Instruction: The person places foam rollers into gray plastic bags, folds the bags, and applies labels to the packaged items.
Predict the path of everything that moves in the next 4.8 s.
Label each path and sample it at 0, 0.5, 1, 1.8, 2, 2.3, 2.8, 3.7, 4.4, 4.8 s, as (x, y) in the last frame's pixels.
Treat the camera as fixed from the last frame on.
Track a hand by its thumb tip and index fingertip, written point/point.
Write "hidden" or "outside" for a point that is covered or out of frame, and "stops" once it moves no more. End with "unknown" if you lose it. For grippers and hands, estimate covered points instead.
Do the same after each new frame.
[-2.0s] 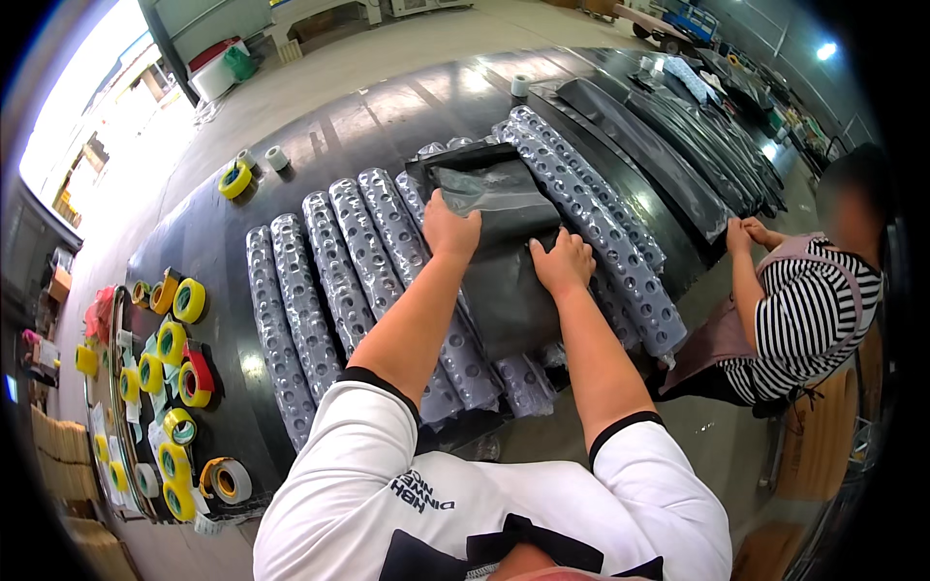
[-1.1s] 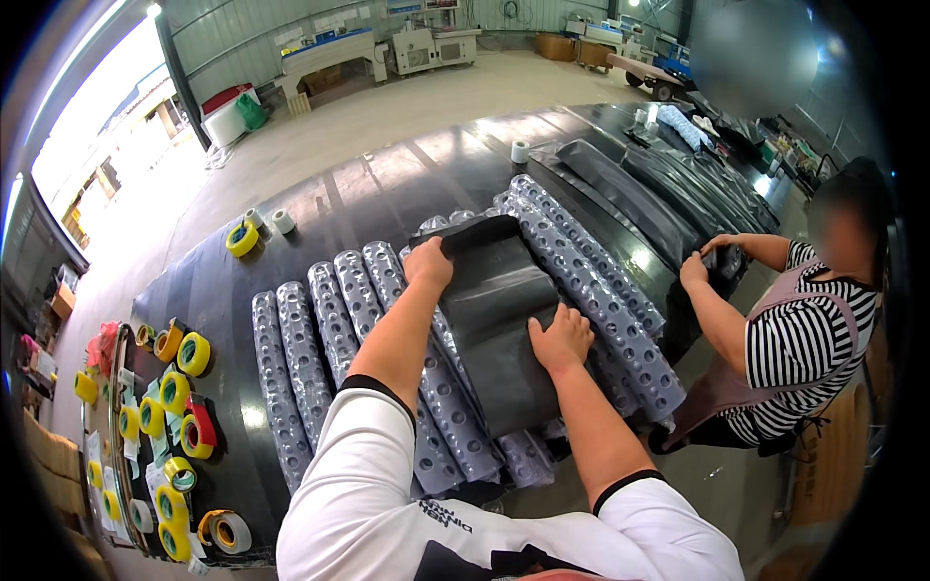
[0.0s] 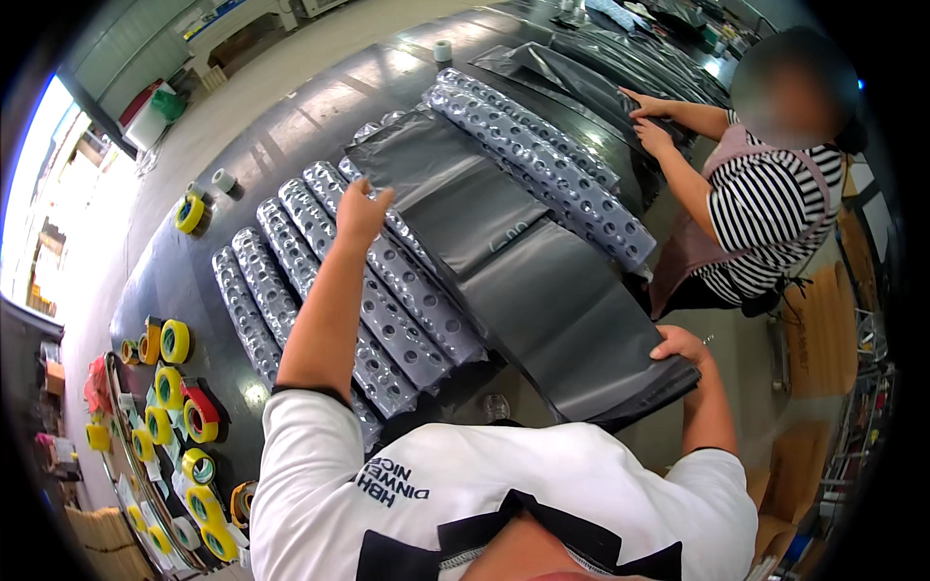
large stack of gray plastic bags: (523, 269) (505, 258) (516, 248) (508, 255) (512, 248) (491, 201) (483, 205) (454, 196) (513, 147) (513, 147)
thin bunch of gray plastic bags: hidden hidden hidden hidden hidden hidden hidden hidden (275, 376) (138, 520)
left hand: (396, 192)/(374, 186) (381, 160)/(373, 156) (526, 355)/(542, 335) (410, 177)/(392, 183) (409, 149)/(394, 150) (352, 122)/(335, 131) (468, 214)/(460, 177) (535, 318)/(524, 273) (373, 332)/(386, 321) (241, 458)/(239, 433)
right hand: (656, 355)/(634, 340) (652, 347)/(628, 334) (650, 336)/(628, 328) (666, 313)/(647, 308) (673, 290)/(653, 288) (596, 232)/(584, 240) (594, 231)/(581, 250) (567, 214)/(560, 232) (422, 330)/(389, 319) (320, 311)/(355, 313)

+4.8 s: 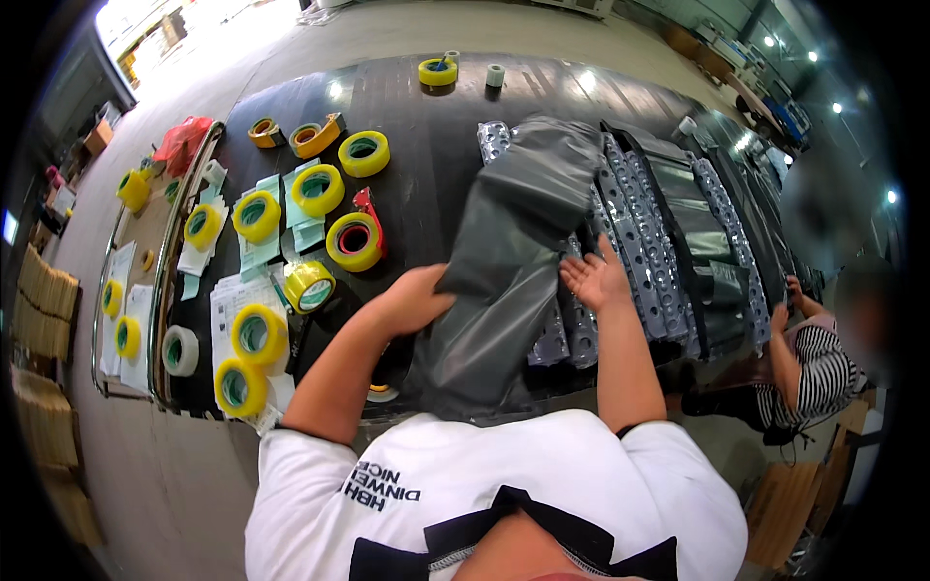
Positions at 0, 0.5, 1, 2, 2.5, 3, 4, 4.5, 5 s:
thin bunch of gray plastic bags: (506, 254) (438, 208) (439, 181) (452, 307) stops
gray plastic bag: hidden hidden hidden (442, 240) (453, 231) (458, 241) (457, 258) (463, 261) (468, 311)
dotted gray foam roller: (526, 276) (526, 276) (522, 253) (529, 377) (513, 400) (520, 378) (475, 368) (456, 251) hidden
left hand: (451, 302)/(463, 276) (435, 356)/(432, 332) (424, 322)/(392, 298) (453, 372)/(457, 363) (449, 309)/(445, 310) (455, 345)/(447, 335) (450, 377)/(449, 375) (465, 422)/(457, 411) (452, 453)/(453, 447)
right hand: (603, 236)/(588, 257) (475, 189)/(494, 159) (485, 183)/(505, 147) (563, 493)/(543, 448) (557, 510)/(554, 458) (588, 473)/(546, 437) (500, 350)/(504, 357) (508, 411)/(510, 410) (472, 434)/(460, 423)

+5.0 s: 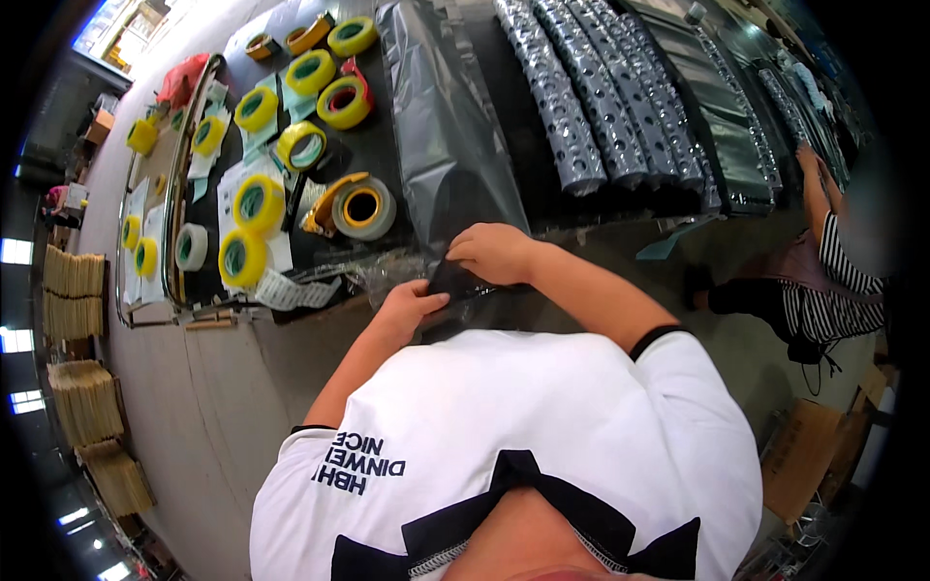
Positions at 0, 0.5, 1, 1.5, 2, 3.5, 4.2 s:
gray plastic bag: (448, 138) (445, 148) (443, 147) (447, 129) (437, 78) (499, 82) (493, 81)
left hand: (445, 297)/(448, 292) (447, 311)/(443, 310) (417, 262)/(426, 256) (412, 239)/(444, 213) (414, 167)/(404, 165) (520, 128)/(481, 117) (510, 132)/(468, 115)
right hand: (462, 268)/(448, 257) (446, 301)/(441, 290) (485, 344)/(487, 338) (534, 236)/(510, 215) (504, 139)/(506, 161) (556, 130)/(589, 128) (590, 150)/(601, 139)

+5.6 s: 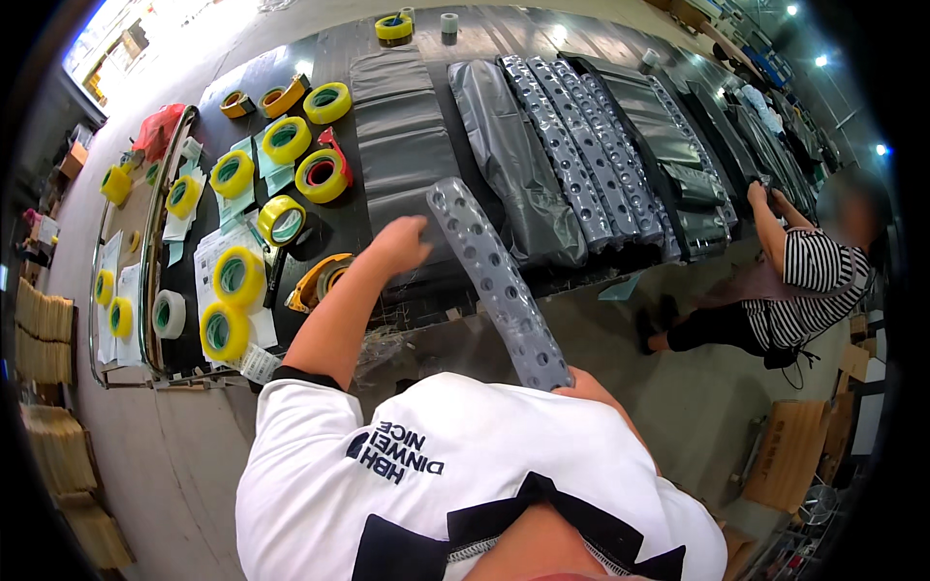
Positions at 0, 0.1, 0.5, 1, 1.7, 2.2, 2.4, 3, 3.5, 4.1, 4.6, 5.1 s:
gray plastic bag: (404, 163) (407, 166) (399, 148) (414, 142) (400, 149) (415, 166) (415, 161) (421, 162) (432, 201) (428, 205) (435, 224) (429, 216)
dotted gray foam roller: (498, 288) (511, 298) (488, 314) (512, 318) (485, 286) (479, 275) (439, 271) (443, 271) (440, 225) hidden hidden hidden
left hand: (429, 247)/(427, 232) (421, 269)/(424, 254) (401, 241)/(399, 240) (422, 237)/(429, 229) (423, 253)/(408, 242) (435, 271)/(428, 263) (407, 253)/(409, 250) (410, 263)/(405, 261) (441, 347)/(437, 332) (412, 323)/(411, 327) (423, 374)/(423, 373) (425, 372)/(425, 365)
right hand: (549, 396)/(544, 371) (555, 400)/(557, 382) (563, 403)/(560, 387) (577, 402)/(559, 403) (503, 335)/(510, 321) (491, 327)/(506, 310) (438, 282)/(470, 259) (474, 229)/(476, 217) (475, 329)/(471, 312) (489, 309)/(477, 288) (429, 365)/(420, 354) (456, 388)/(459, 382)

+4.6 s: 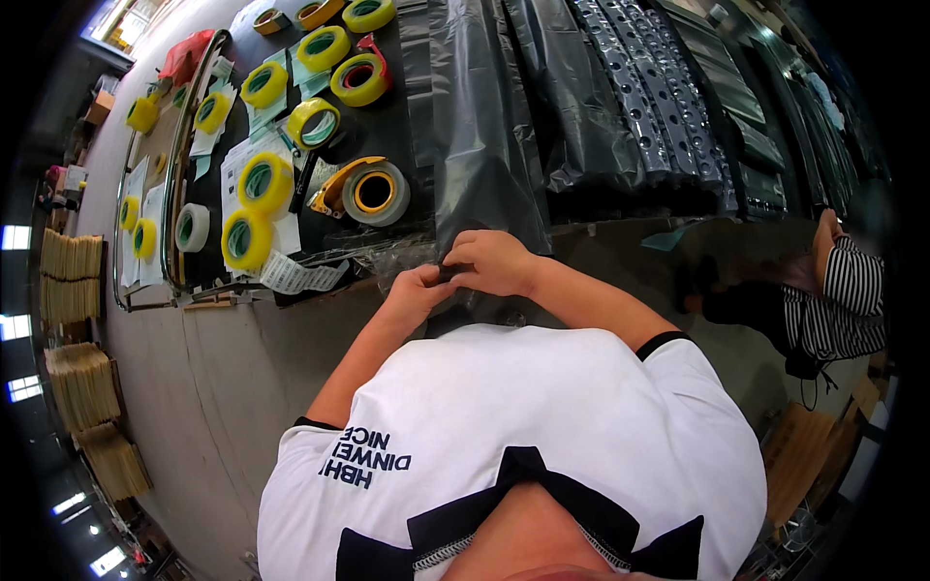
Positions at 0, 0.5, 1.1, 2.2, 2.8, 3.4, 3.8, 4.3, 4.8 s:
gray plastic bag: (480, 131) (473, 122) (480, 119) (465, 63) (477, 39) (520, 47) (533, 46) (525, 48) (533, 56)
dotted gray foam roller: (629, 80) (629, 80) (629, 80) (629, 80) (629, 80) (629, 80) (629, 80) (614, 57) (626, 62)
left hand: (452, 288)/(452, 288) (454, 287)/(456, 280) (439, 202)/(472, 179) (430, 139)/(424, 155) (450, 104)/(459, 106) (555, 113)/(528, 106) (556, 120)/(537, 106) (550, 108)/(537, 93) (555, 100)/(536, 85)
right hand: (459, 279)/(452, 266) (486, 307)/(490, 301) (577, 245)/(560, 208) (514, 122)/(519, 149) (463, 122)/(505, 98) (534, 137)/(576, 109) (571, 137)/(589, 109) (620, 129)/(644, 113) (626, 130)/(651, 117)

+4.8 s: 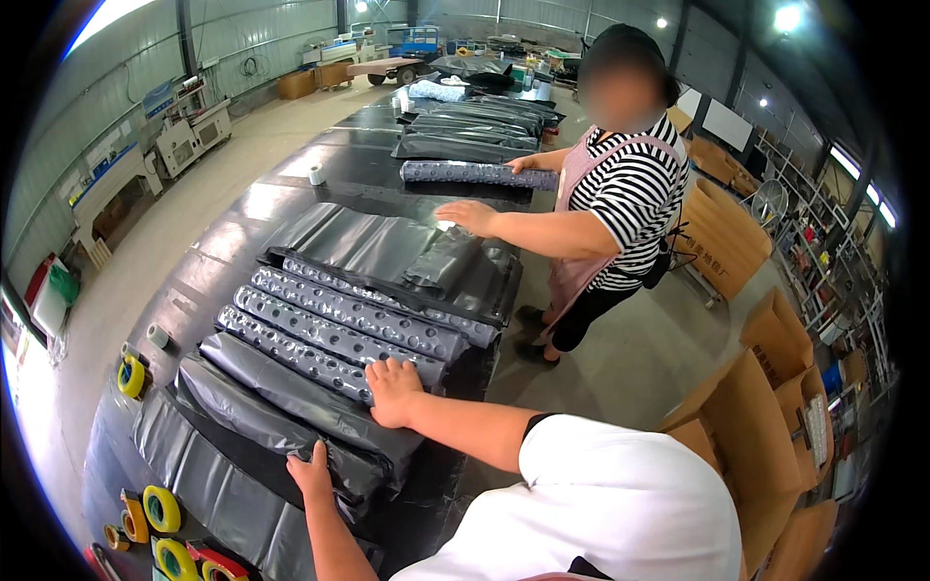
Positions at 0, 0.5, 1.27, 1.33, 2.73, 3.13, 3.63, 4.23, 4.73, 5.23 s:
gray plastic bag: (269, 428) (264, 436) (260, 382) (280, 400) stops
gray plastic bag: (218, 494) (218, 494) (218, 494) (218, 494) (217, 479) (214, 498) (229, 500) (229, 500) (229, 500) (250, 501)
dotted gray foam roller: (312, 359) (313, 367) (336, 452) (333, 459) (389, 526) (393, 538) (356, 531) (355, 534) (408, 559) (420, 561)
left hand: (318, 446)/(296, 445) (299, 454)/(263, 458) (270, 419)/(277, 397) (237, 449)/(257, 412) (319, 525)/(319, 523) (298, 520)/(298, 520) outside outside outside (386, 560)/(376, 552)
right hand: (375, 410)/(373, 373) (372, 402)/(370, 374) (485, 498)/(461, 470) (476, 509)/(454, 481) (481, 501)/(462, 471) (453, 505)/(435, 471) (424, 512)/(408, 473) (431, 528)/(414, 491) (501, 572)/(479, 550) (513, 570)/(490, 555)

